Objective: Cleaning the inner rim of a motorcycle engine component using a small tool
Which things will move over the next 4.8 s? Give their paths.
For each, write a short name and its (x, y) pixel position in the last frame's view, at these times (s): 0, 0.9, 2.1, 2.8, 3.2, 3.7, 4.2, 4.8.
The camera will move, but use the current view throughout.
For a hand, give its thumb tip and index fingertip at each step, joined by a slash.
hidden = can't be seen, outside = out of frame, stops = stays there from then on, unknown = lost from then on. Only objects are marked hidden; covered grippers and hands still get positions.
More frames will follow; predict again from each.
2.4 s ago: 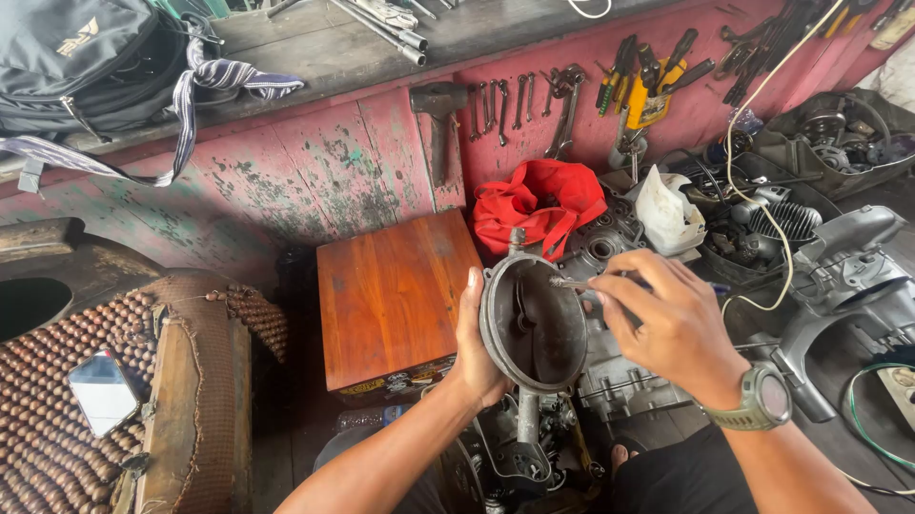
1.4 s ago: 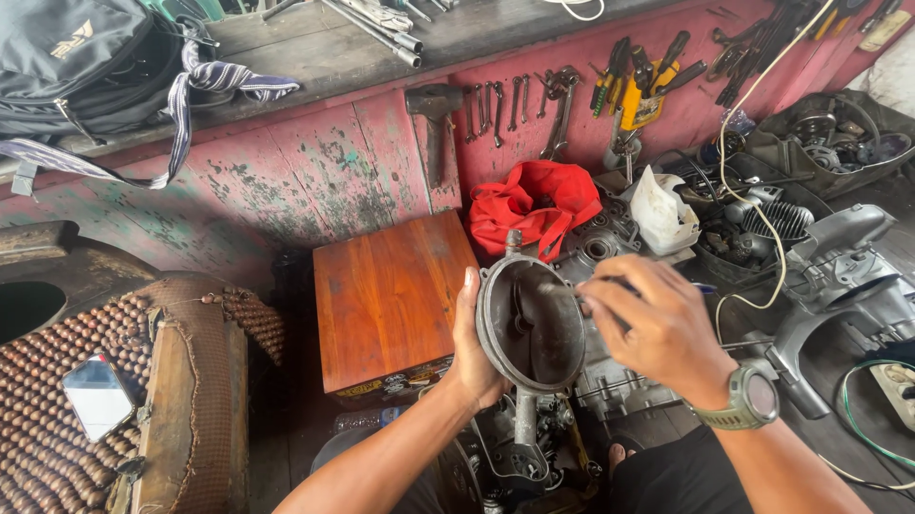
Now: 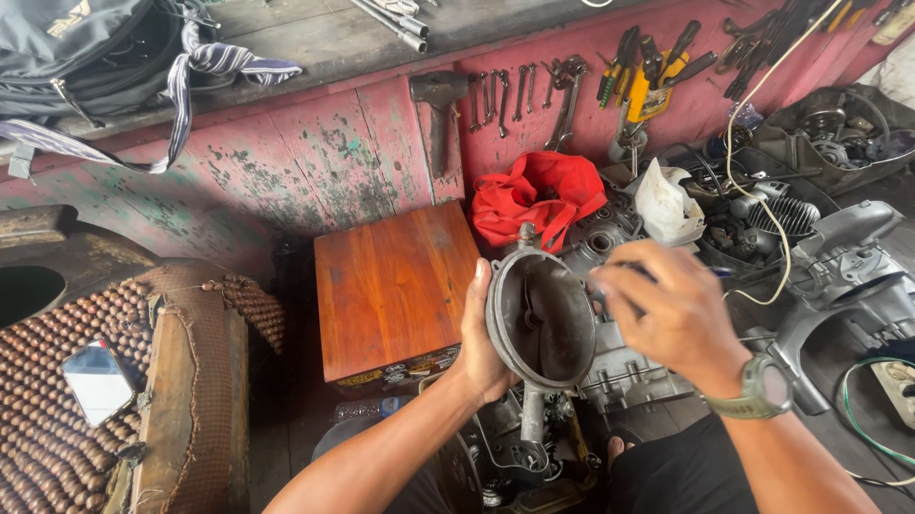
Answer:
small wire brush: (589, 286) (585, 286) (586, 291) (607, 273) (596, 290) (597, 286) (588, 298) (598, 291)
right hand: (608, 281)/(600, 280) (595, 290)/(590, 293) (594, 296)/(590, 295) (618, 278)/(613, 275) (605, 292)/(600, 290) (607, 291)/(600, 290) (598, 301)/(592, 301) (607, 296)/(599, 295)

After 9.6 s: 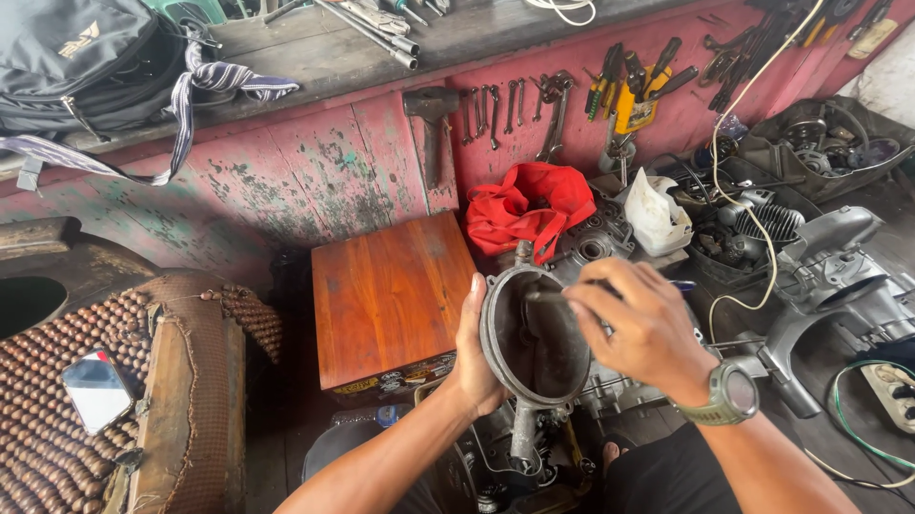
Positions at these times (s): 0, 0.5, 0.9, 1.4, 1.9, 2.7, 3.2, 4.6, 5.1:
small wire brush: (566, 296) (568, 294) (566, 294) (562, 297) (583, 277) (568, 293) (571, 293) (579, 283) (574, 298)
right hand: (576, 300)/(569, 301) (578, 295)/(576, 296) (573, 294)/(571, 296) (571, 297)/(569, 299) (595, 281)/(591, 277) (576, 295)/(571, 295) (582, 295)/(578, 295) (592, 287)/(586, 287) (584, 296)/(579, 297)

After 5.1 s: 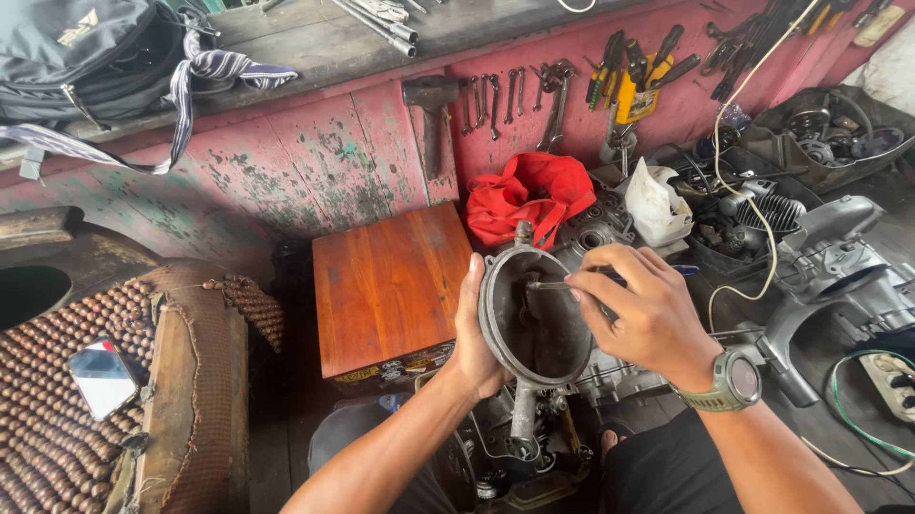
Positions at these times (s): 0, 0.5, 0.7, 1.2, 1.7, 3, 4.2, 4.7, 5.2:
round grey metal engine cover: (536, 316) (538, 318) (535, 321) (539, 323) (544, 328) (547, 328) (470, 253) (472, 251) (487, 271)
small wire brush: (568, 284) (587, 261) (570, 276) (561, 287) (572, 275) (596, 282) hidden hidden outside
left hand: (473, 256)/(546, 256) (474, 261)/(550, 255) (469, 265)/(543, 259) (477, 266)/(549, 262) (481, 264)/(552, 265) (484, 268)/(559, 270) (410, 221)/(471, 207) (411, 223)/(468, 209) (423, 241)/(498, 228)
right hand: (578, 282)/(572, 284) (601, 264)/(598, 264) (583, 277)/(578, 279) (572, 290)/(565, 291) (583, 282)/(577, 280) (590, 283)/(590, 283) unknown

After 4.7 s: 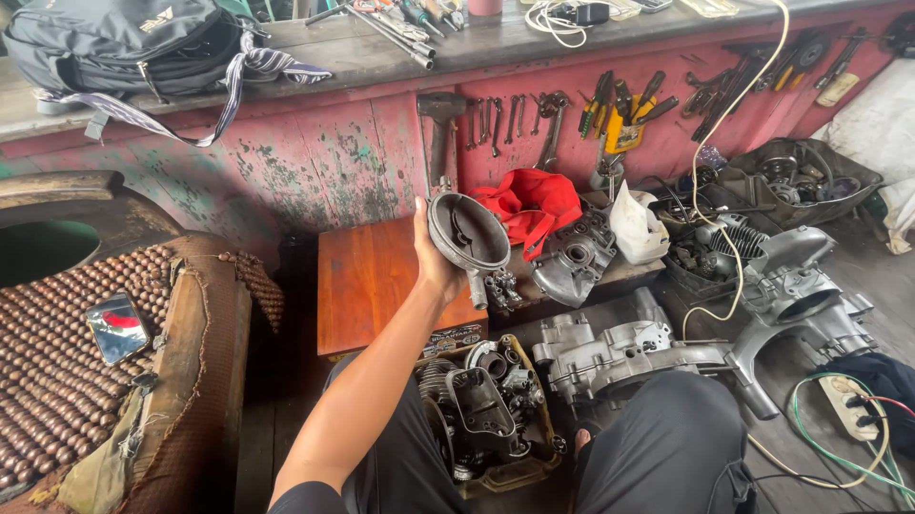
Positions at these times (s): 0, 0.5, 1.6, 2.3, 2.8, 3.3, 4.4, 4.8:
round grey metal engine cover: (469, 233) (481, 244) (542, 301) (537, 291) (533, 266) (549, 289) (566, 308) (559, 308)
small wire brush: hidden (466, 500) (593, 267) (593, 256) (597, 250) (586, 250) (601, 273) (591, 279)
left hand: (419, 200)/(468, 198) (428, 212)/(493, 209) (494, 252)/(560, 259) (495, 247)/(549, 240) (480, 226)/(560, 225) (500, 239)/(558, 239) (521, 254)/(580, 254) (519, 249)/(584, 257)

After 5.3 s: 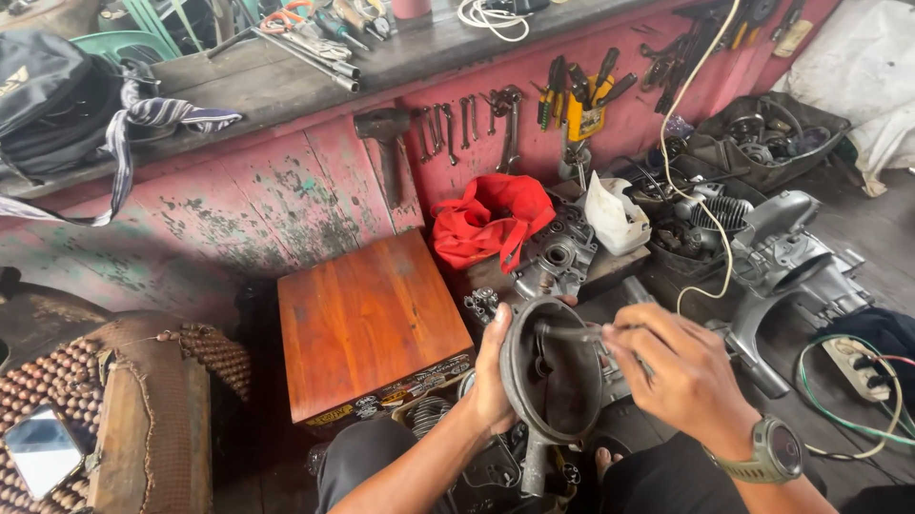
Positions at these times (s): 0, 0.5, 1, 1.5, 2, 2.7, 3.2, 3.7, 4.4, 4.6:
right hand: (609, 340)/(619, 345) (604, 340)/(608, 336) (609, 327)/(612, 327) stops

